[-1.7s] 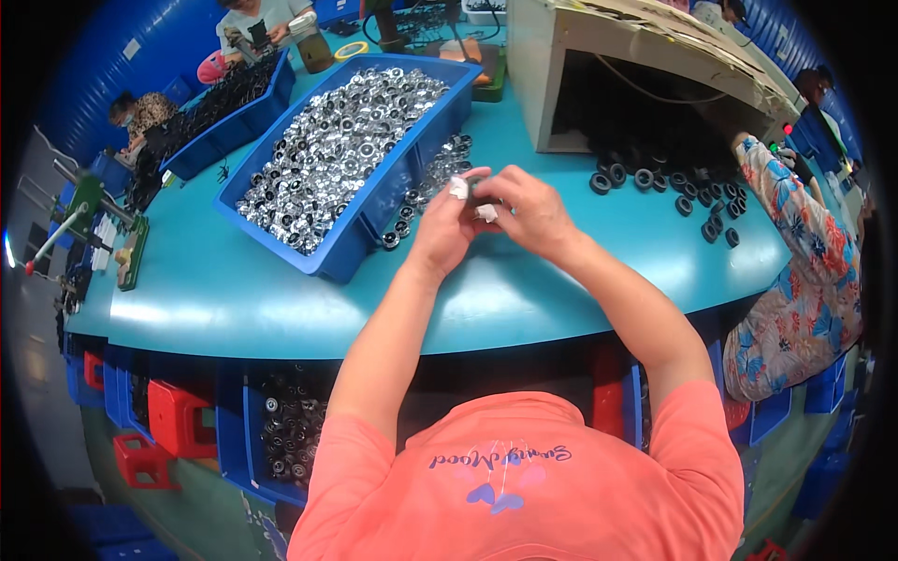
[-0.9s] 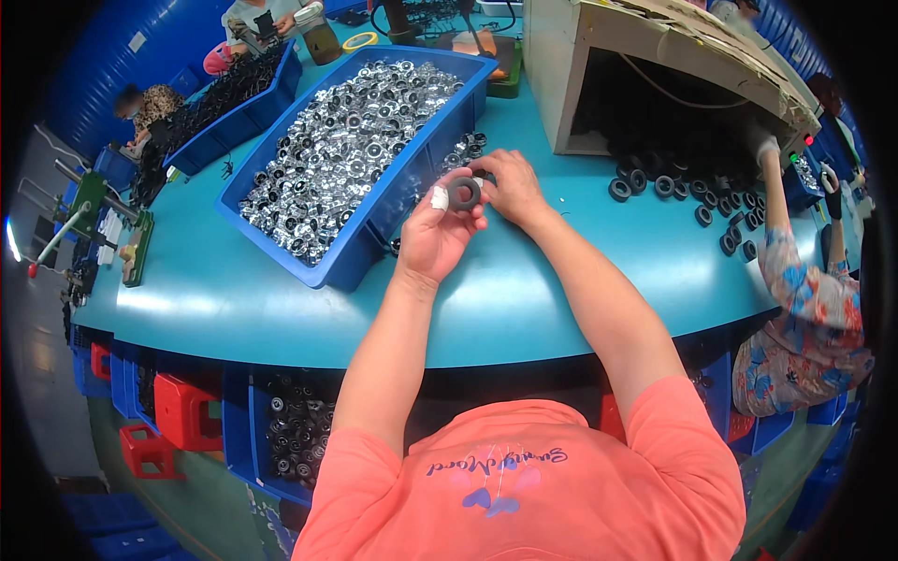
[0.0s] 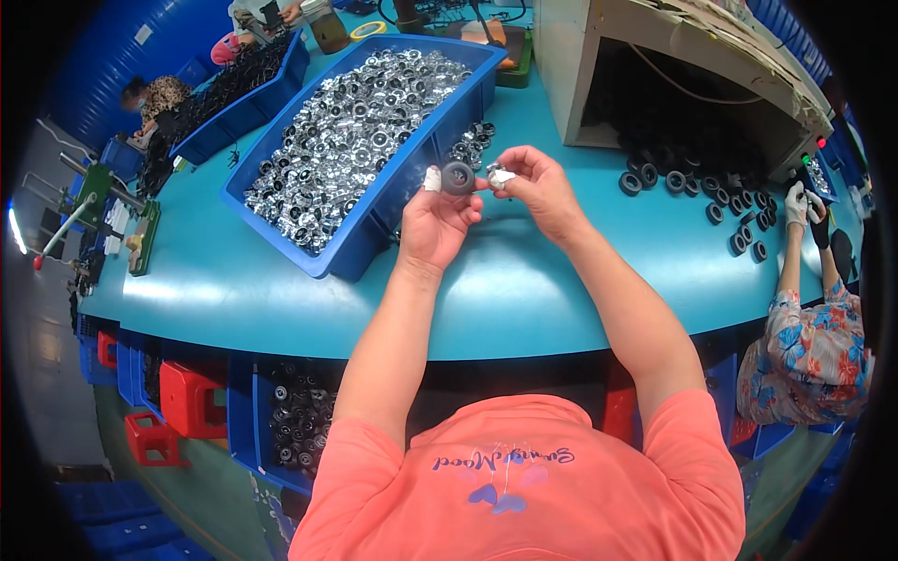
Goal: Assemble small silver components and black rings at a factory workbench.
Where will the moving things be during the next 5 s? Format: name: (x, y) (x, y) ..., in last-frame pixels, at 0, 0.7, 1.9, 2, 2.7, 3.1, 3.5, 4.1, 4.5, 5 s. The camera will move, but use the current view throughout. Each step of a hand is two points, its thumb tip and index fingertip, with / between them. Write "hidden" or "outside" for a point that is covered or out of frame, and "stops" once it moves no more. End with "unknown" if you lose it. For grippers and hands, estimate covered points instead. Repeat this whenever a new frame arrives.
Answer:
small silver hub: (495, 171) (497, 164) hidden hidden hidden (458, 184) (461, 182) (464, 182) stops
left hand: (430, 172)/(464, 174) (432, 179)/(464, 173) (469, 181)/(475, 170) (466, 181)/(474, 169) (475, 184)/(480, 165) (461, 178)/(464, 167) (465, 182)/(473, 169) (470, 182)/(474, 163) (458, 183)/(467, 172) (486, 198)/(471, 159)
right hand: (498, 181)/(496, 162) (497, 182)/(493, 153) (485, 197)/(479, 175) (492, 185)/(480, 162) (482, 190)/(479, 179) (472, 193)/(466, 176) (478, 189)/(471, 176) (482, 190)/(474, 174) (477, 199)/(469, 181) (485, 188)/(476, 171)

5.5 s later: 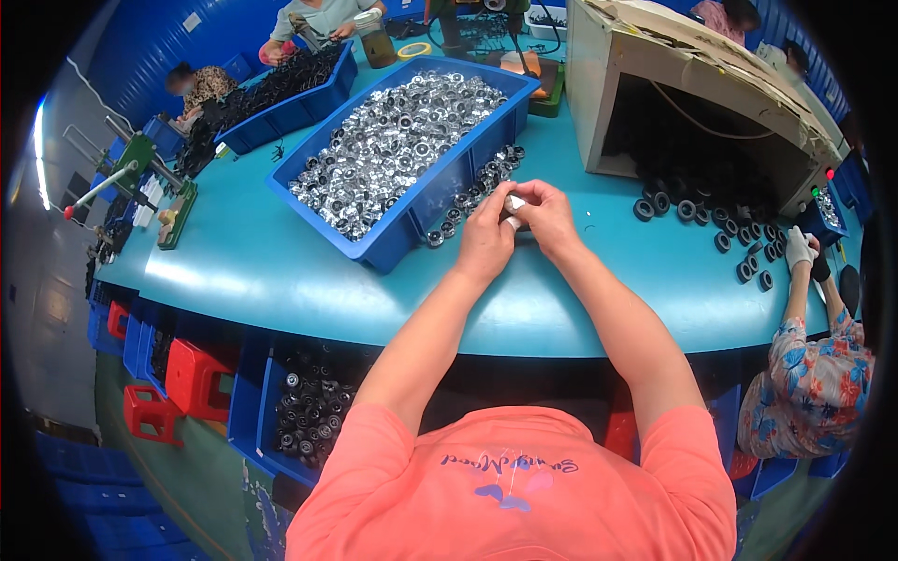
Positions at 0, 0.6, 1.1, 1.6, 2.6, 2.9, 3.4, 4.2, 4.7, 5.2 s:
black rubber ring: (511, 205) (497, 199) (499, 196) (498, 199) (502, 197) (509, 199) (503, 233) hidden hidden hidden
small silver hub: (497, 196) (499, 199) (499, 196) (499, 199) (505, 196) (505, 208) (505, 233) hidden hidden hidden
left hand: (508, 218)/(511, 186) (504, 205)/(504, 180) (516, 211)/(505, 177) (511, 214)/(499, 183) (515, 213)/(506, 179) (514, 214)/(509, 187) (509, 254)/(497, 217) (491, 225)/(503, 210) (444, 200)/(463, 181) (440, 201)/(464, 190)
right hand: (507, 200)/(507, 192) (514, 194)/(502, 188) (514, 193)/(504, 187) (509, 194)/(499, 191) (518, 182)/(504, 186) (515, 198)/(507, 195) (618, 160)/(621, 151) (502, 246)/(506, 230) (495, 217)/(495, 195) (505, 222)/(500, 198)

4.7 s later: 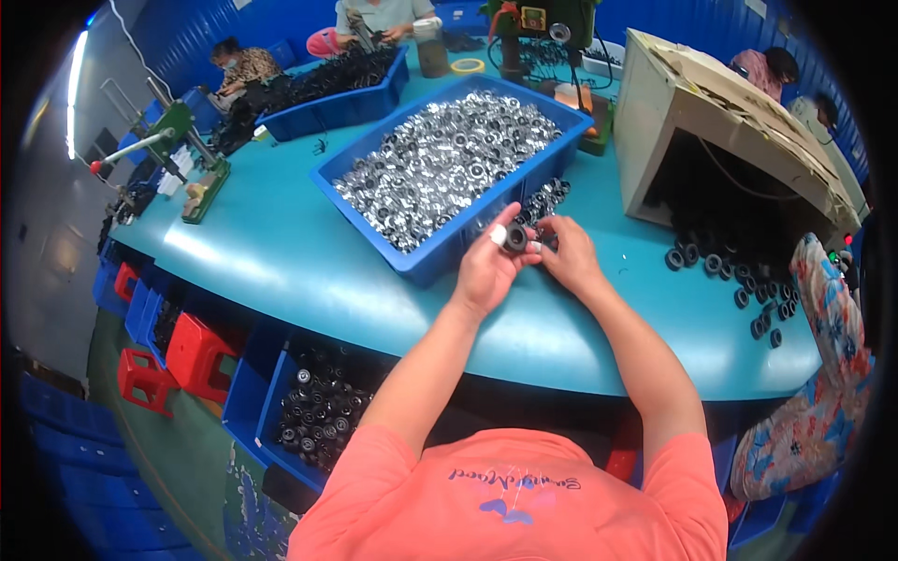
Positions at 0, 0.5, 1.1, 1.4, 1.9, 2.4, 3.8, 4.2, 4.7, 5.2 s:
black rubber ring: (515, 240) (512, 234) (504, 233) (504, 235) (502, 237) (507, 241) (506, 240) (520, 239) (534, 241) (511, 235)
left hand: (497, 226)/(516, 208) (493, 226)/(516, 218) (480, 220)/(513, 217) (482, 221)/(516, 217) (480, 224)/(512, 218) (485, 224)/(507, 233) (479, 220)/(509, 230) (510, 235)/(514, 232) (528, 247)/(528, 229) (489, 225)/(522, 224)
right hand: (538, 248)/(541, 227) (547, 254)/(546, 230) (546, 247)/(549, 227) (546, 246)/(544, 221) (544, 248)/(541, 220) (546, 242)/(546, 218) (538, 252)/(535, 228) (545, 254)/(537, 230) (536, 260)/(543, 247) (547, 239)/(542, 220)

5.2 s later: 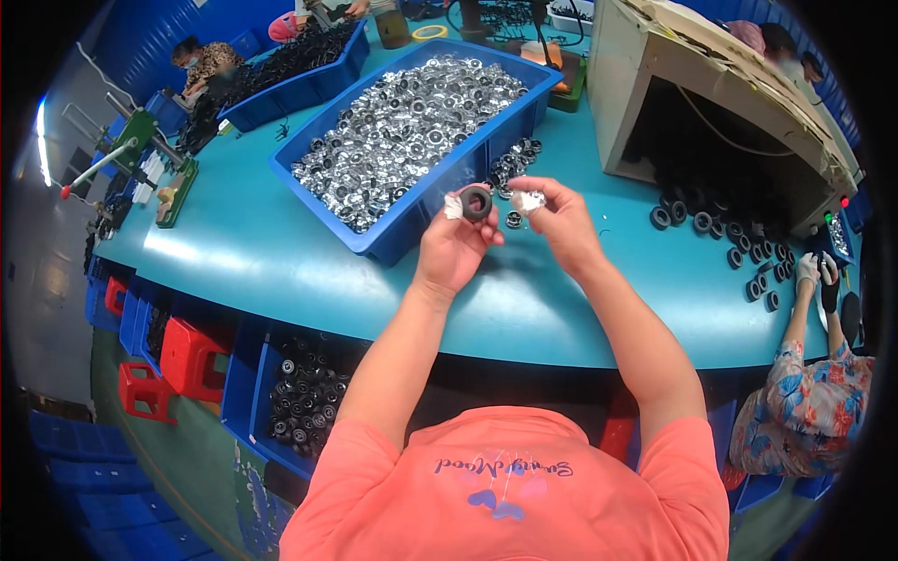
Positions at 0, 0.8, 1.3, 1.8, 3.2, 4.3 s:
black rubber ring: (476, 203) (472, 206) (471, 207) (474, 202) (488, 208) (492, 211)
small silver hub: (521, 198) (517, 195) (514, 198) (517, 198) (504, 211) hidden
left hand: (450, 194)/(487, 191) (447, 194)/(485, 191) (447, 195)/(480, 186) (444, 192)/(474, 202) (484, 206)/(499, 193) (499, 212)/(506, 197)
right hand: (515, 204)/(510, 184) (519, 212)/(509, 183) (518, 211)/(507, 187) (519, 211)/(508, 186) (514, 221)/(509, 203) (506, 215)/(502, 212)

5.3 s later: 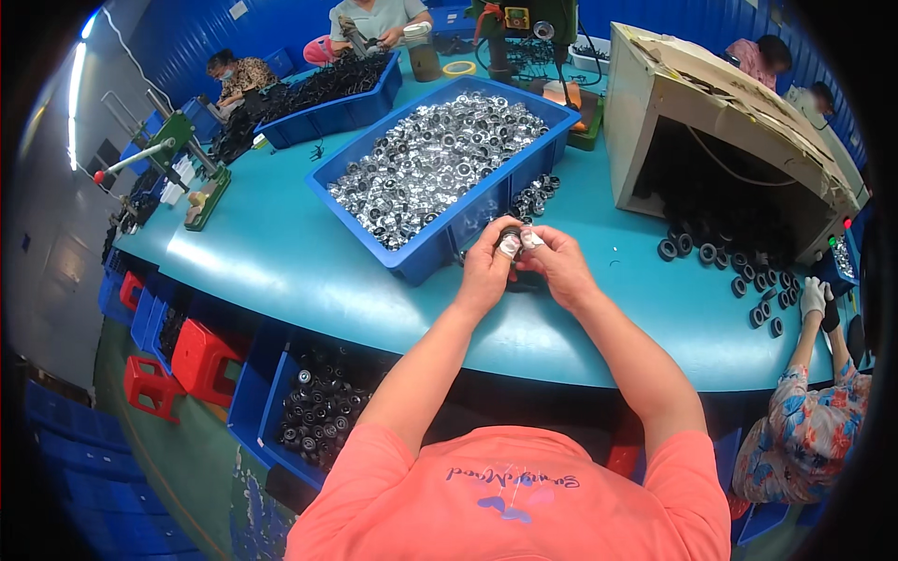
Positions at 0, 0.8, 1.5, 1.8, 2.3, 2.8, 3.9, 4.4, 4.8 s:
black rubber ring: (511, 237) (521, 240) (526, 243) (527, 244) (530, 245) (524, 243) (515, 239) (516, 238) (525, 247)
left hand: (513, 239)/(521, 227) (518, 246)/(524, 224) (516, 258)/(525, 225) (523, 256)/(526, 224) (521, 259)/(527, 230) (519, 257)/(524, 227) (511, 242)/(520, 229) (528, 254)/(522, 221) (524, 262)/(533, 231)

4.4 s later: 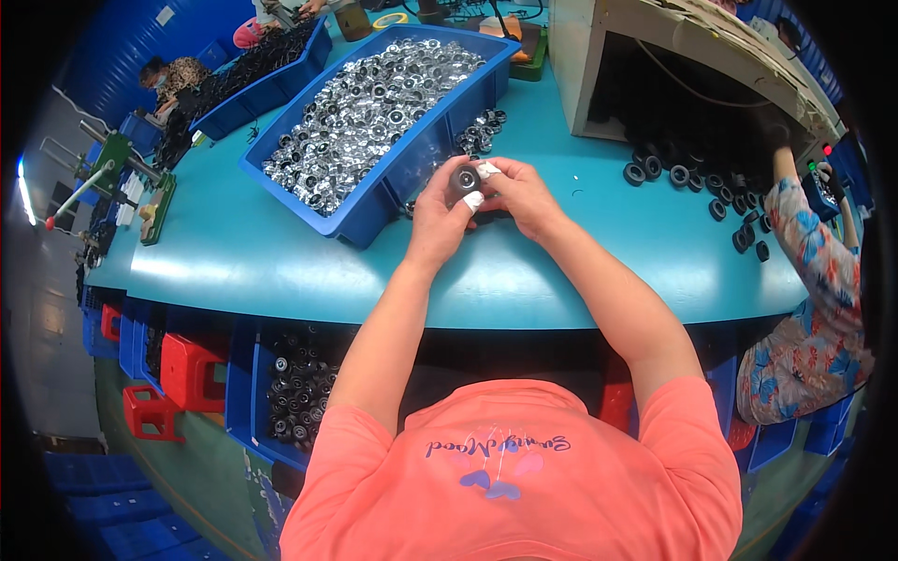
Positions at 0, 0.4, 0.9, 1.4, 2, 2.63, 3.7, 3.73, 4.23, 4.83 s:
black rubber ring: (633, 174) (633, 174) (633, 174) (633, 174) (633, 174) (633, 174) (615, 171) (601, 169) (498, 168) (462, 167)
left hand: (480, 195)/(468, 161) (476, 204)/(482, 169) (484, 197)/(474, 161) (485, 201)/(478, 167) (467, 199)/(452, 178) (475, 199)/(458, 182) (484, 283)/(488, 248) (493, 267)/(494, 230) (505, 193)/(488, 160) (465, 165)/(470, 159)
right hand: (476, 175)/(468, 170) (474, 190)/(469, 179) (484, 178)/(471, 163) (481, 182)/(469, 169) (469, 193)/(464, 183) (513, 157)/(506, 150) (610, 179)/(622, 160) (599, 180)/(609, 159) (506, 191)/(488, 156) (495, 189)/(477, 154)

